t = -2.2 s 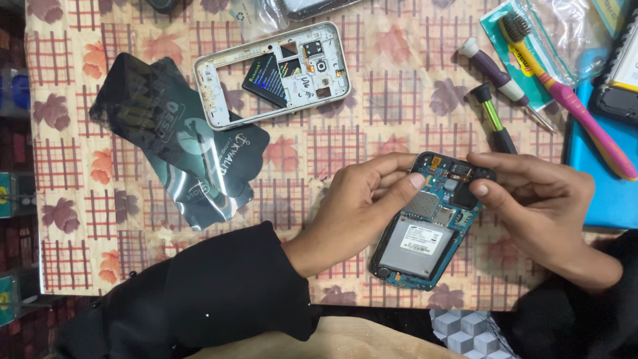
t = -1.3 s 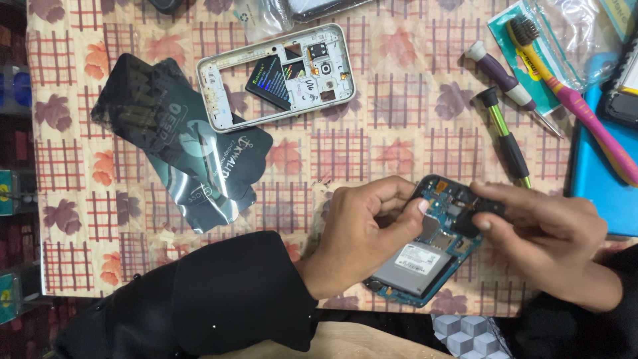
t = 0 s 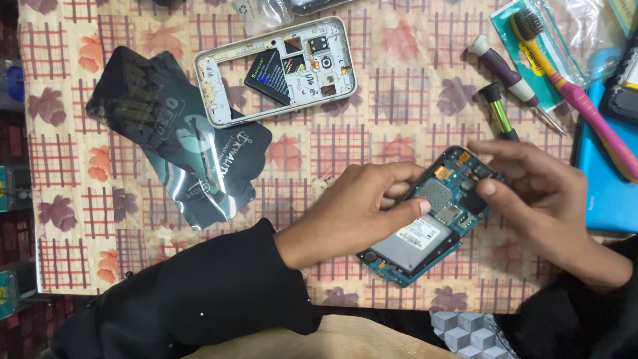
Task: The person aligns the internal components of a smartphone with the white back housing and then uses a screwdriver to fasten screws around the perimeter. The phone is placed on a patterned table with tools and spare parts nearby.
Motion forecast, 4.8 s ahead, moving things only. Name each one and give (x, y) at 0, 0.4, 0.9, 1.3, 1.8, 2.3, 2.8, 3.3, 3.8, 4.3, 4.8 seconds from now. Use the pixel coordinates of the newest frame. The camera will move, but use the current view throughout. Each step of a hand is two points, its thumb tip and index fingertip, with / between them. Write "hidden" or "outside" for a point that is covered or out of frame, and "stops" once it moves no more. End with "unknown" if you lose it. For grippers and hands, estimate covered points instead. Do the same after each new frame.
phone body with exposed blue circuit board: (431, 216) (438, 195) (434, 199) (435, 216) (439, 221) (435, 214) (433, 217) (437, 155) (427, 146) (437, 143) (438, 148)
left hand: (426, 208)/(437, 189) (421, 188)/(429, 161) (417, 169)/(422, 151) (429, 188)/(439, 177) (435, 193)/(433, 198) (433, 184)/(442, 178) (428, 186)/(434, 175) (424, 174)/(427, 154) (420, 184)/(412, 140) (428, 219)/(402, 139) (422, 225)/(409, 160)
right hand: (482, 184)/(478, 142) (458, 222)/(478, 115) (458, 226)/(473, 132) (456, 245)/(486, 155) (452, 258)/(488, 176) (455, 249)/(486, 163) (458, 246)/(490, 160) (457, 211)/(471, 126) (455, 220)/(462, 127) (455, 214)/(484, 123) (446, 229)/(484, 133)

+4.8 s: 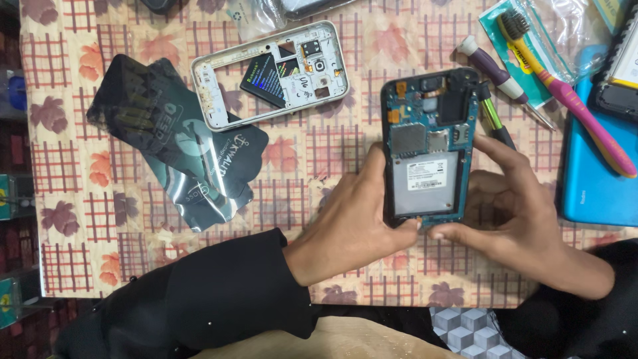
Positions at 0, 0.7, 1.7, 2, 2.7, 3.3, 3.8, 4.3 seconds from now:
phone body with exposed blue circuit board: (430, 150) (416, 142) (426, 146) (385, 115) (399, 97) (383, 89) (424, 87) (429, 92)
white phone back housing: (270, 76) (270, 76) (270, 76) (270, 76) (370, 72) (481, 69) (433, 91) (433, 96)
left hand: (416, 225)/(402, 162) (413, 219)/(403, 150) (424, 226)/(411, 159) (413, 189)/(387, 123) (429, 194)/(399, 117) (411, 173)/(380, 112) (422, 187)/(408, 112) (433, 198)/(424, 130)
right hand: (440, 229)/(473, 135) (576, 167)/(615, 107) (519, 159)/(525, 149) (514, 91)/(513, 86) (469, 39)/(476, 16) (544, 111)/(530, 114) (507, 143)/(501, 129) (506, 139)/(496, 126)

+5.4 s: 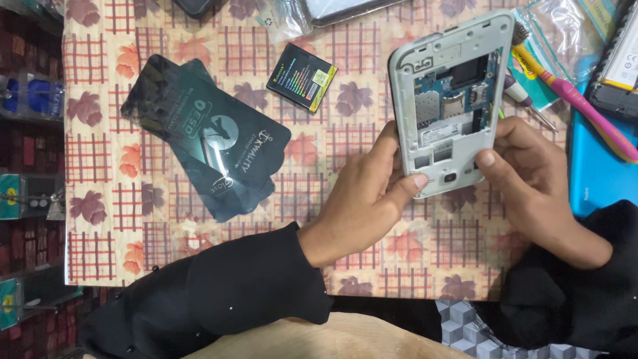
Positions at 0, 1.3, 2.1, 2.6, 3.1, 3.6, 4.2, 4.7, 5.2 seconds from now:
phone body with exposed blue circuit board: (447, 105) (489, 112) (492, 124) (440, 121) (414, 112) (421, 128) (426, 173) (421, 153) (406, 132)
white phone back housing: (450, 105) (494, 114) (498, 121) (444, 125) (425, 105) (604, 116) (572, 227) (551, 281) (524, 278)
left hand: (423, 174)/(424, 120) (444, 188)/(426, 161) (435, 183)/(413, 167) (393, 132)/(420, 118) (378, 126)/(395, 116) (388, 134)/(408, 133) (411, 145)/(422, 142) (396, 135)/(416, 127) (374, 130)/(397, 119)
right hand: (483, 156)/(476, 149) (467, 163)/(469, 132) (445, 195)/(452, 163) (434, 200)/(433, 140) (468, 176)/(476, 137) (626, 125)/(601, 110) outside/(633, 149) (509, 173)/(491, 160) (464, 194)/(472, 205)

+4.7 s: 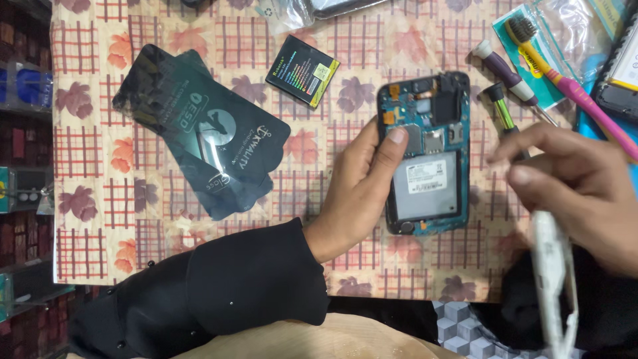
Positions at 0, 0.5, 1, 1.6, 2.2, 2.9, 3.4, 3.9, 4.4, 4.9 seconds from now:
phone body with exposed blue circuit board: (425, 153) (409, 130) (410, 134) (411, 137) (428, 115) (446, 135) (449, 150) (457, 154) (454, 158) (434, 138)
white phone back housing: (554, 284) (526, 281) (518, 285) (512, 289) (517, 285) (519, 278) (520, 279) (525, 263) (524, 263) (498, 193)
left hand: (400, 134)/(420, 126) (378, 128)/(401, 116) (384, 133)/(407, 132) (390, 135)/(407, 130) (437, 195)/(410, 107) (431, 205)/(419, 138) (433, 219)/(429, 142) (423, 216)/(419, 140) (428, 224)/(424, 146) (430, 208)/(425, 130)
right hand: (512, 174)/(494, 160) (466, 194)/(474, 205) (465, 191)/(482, 207) (449, 208)/(468, 212) (468, 200)/(457, 186) (492, 182)/(500, 212) (480, 183)/(505, 218) (500, 160)/(505, 185) (497, 168)/(499, 184) (536, 159)/(561, 75)

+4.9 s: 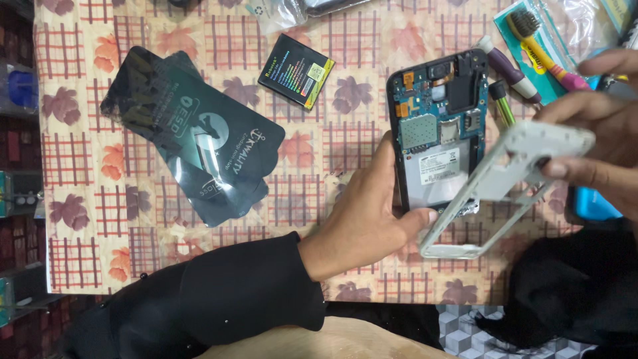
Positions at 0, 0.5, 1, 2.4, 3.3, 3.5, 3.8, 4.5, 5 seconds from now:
phone body with exposed blue circuit board: (438, 138) (464, 179) (475, 189) (471, 210) (438, 229) (439, 205) (433, 195) (429, 154) (449, 144)
white phone back housing: (503, 191) (496, 181) (497, 188) (477, 205) (440, 227) (442, 202) (435, 192) (431, 149) (451, 137)
left hand: (434, 211)/(428, 130) (437, 231)/(450, 156) (445, 214)/(467, 172) (436, 220)/(428, 214) (443, 180)/(409, 85) (439, 184)/(435, 161) (425, 174)/(416, 163) (418, 148)/(408, 134) (431, 213)/(412, 191)
right hand: (543, 156)/(572, 67) (527, 134)/(546, 90) (528, 145)/(543, 100) (523, 166)/(520, 167) (465, 184)/(462, 184) (482, 161)/(471, 154) (453, 188)/(435, 163) (447, 197)/(430, 179) (457, 187)/(454, 174)

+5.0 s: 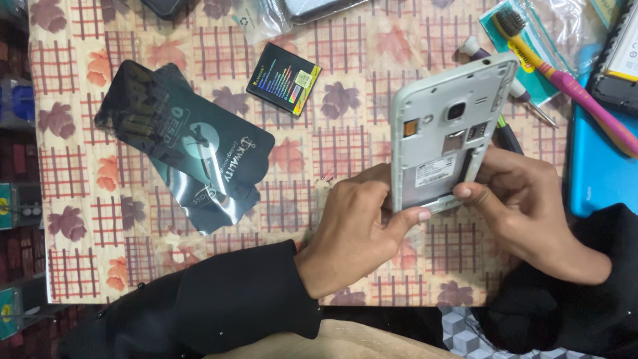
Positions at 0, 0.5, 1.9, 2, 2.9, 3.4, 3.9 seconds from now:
phone body with exposed blue circuit board: (446, 145) (429, 123) (415, 181) (414, 182) (420, 178) (418, 189) (415, 198)
white phone back housing: (448, 138) (428, 116) (414, 181) (414, 180) (420, 176) (417, 188) (414, 197)
left hand: (427, 215)/(408, 193) (441, 208)/(427, 172) (391, 191)/(365, 172) (383, 166)/(377, 125) (381, 195)/(399, 98) (387, 227)/(414, 131) (399, 264)/(431, 176)
right hand: (455, 188)/(452, 175) (452, 191)/(442, 160) (457, 173)/(459, 129) (455, 174)/(457, 124) (465, 242)/(447, 151) (465, 203)/(464, 158) (497, 146)/(522, 100)

